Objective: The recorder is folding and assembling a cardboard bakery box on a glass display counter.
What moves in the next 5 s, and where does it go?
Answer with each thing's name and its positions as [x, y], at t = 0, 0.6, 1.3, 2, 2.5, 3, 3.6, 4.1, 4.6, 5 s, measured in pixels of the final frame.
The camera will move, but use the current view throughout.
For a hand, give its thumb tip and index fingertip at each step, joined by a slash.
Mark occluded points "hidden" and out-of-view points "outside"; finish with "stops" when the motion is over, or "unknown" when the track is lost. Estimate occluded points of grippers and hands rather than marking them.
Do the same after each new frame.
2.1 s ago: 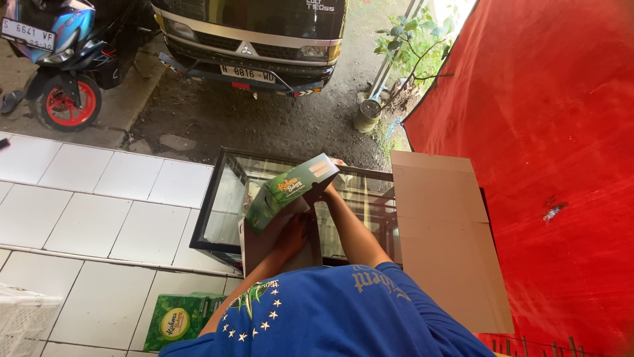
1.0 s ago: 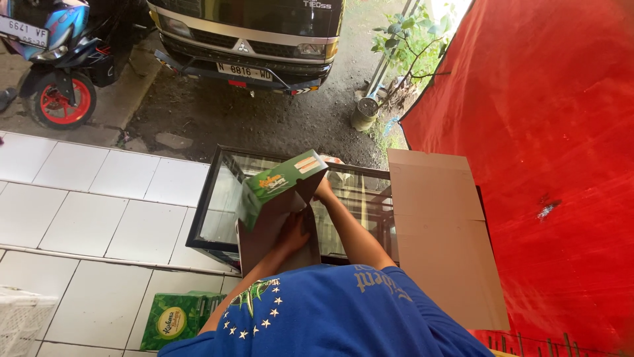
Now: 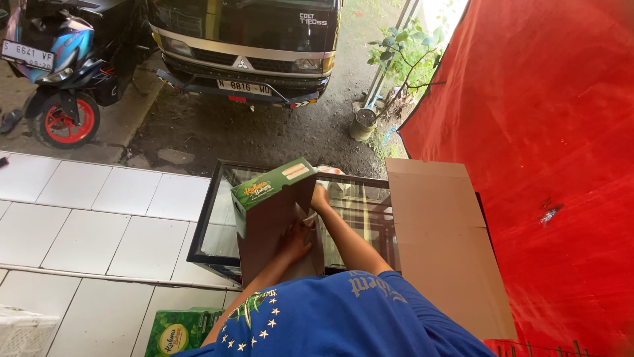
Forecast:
green cardboard bakery box: [277, 218] [270, 243] [266, 214] [270, 222] [265, 224] [270, 222] [271, 222] [267, 224] [269, 228] [275, 229]
left hand: [310, 244]/[314, 221] [321, 234]/[314, 216] [304, 208]/[301, 218] [304, 230]/[301, 215] [306, 231]/[306, 229] [312, 235]/[311, 233] [313, 233]/[312, 232] [315, 234]/[313, 237] [314, 234]/[313, 236] [317, 241]/[318, 225]
right hand: [300, 194]/[306, 191] [307, 228]/[309, 221] [311, 238]/[309, 226] [314, 224]/[312, 222] [307, 219]/[309, 217] [311, 219]/[316, 216] [315, 223]/[317, 223] [317, 219]/[317, 219] [317, 220]/[318, 219] [320, 211]/[318, 210]

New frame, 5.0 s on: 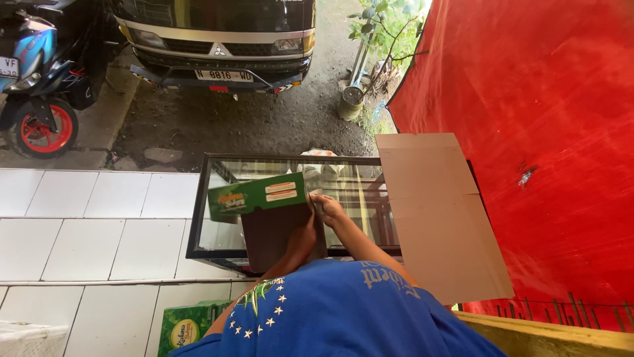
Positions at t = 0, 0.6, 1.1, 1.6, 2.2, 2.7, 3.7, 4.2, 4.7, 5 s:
left hand: [313, 225]/[313, 209] [309, 210]/[306, 205] [254, 234]/[252, 226] [236, 270]/[234, 260] [310, 214]/[307, 207] [308, 212]/[304, 204] [302, 206]/[297, 198] [300, 208]/[298, 203] [274, 239]/[269, 242] [249, 227]/[237, 214]
right hand: [313, 195]/[311, 194] [309, 209]/[308, 209] [310, 206]/[308, 204] [312, 207]/[312, 207] [313, 211]/[312, 212] [314, 212]/[312, 213] [311, 207]/[311, 211] [297, 224]/[305, 201] [303, 212]/[303, 202] [307, 206]/[306, 201]

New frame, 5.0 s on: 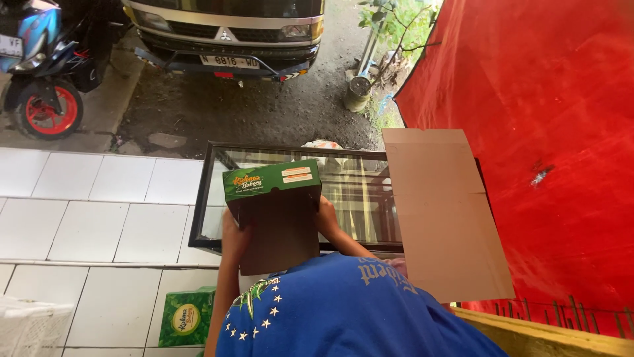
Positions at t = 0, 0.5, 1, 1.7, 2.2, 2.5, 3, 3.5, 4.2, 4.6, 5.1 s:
green cardboard bakery box: [275, 208] [277, 206] [289, 223] [290, 220] [291, 220] [292, 221] [288, 224] [289, 224] [287, 223] [288, 213] [287, 204]
left hand: [250, 218]/[239, 205] [239, 206]/[241, 201] [244, 212]/[245, 196] [241, 217]/[231, 201] [269, 216]/[255, 213] [253, 218]/[257, 219] [255, 239]/[262, 251] [259, 240]/[262, 254] [261, 241]/[256, 249] [263, 229]/[251, 229] [286, 199]/[272, 181]
right hand: [309, 200]/[309, 194] [318, 192]/[311, 187] [321, 199]/[316, 185] [337, 197]/[331, 183] [310, 208]/[324, 187] [318, 207]/[327, 196] [314, 220]/[324, 217] [316, 224]/[327, 213] [314, 225]/[325, 213] [311, 218]/[325, 205] [298, 189]/[313, 170]

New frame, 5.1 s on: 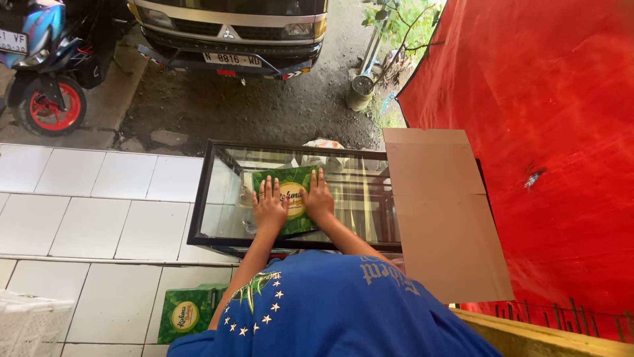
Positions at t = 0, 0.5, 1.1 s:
left hand: [288, 197]/[274, 179] [265, 192]/[251, 191] [254, 195]/[251, 197]
right hand: [300, 188]/[316, 169] [313, 184]/[319, 189] [318, 184]/[321, 186]

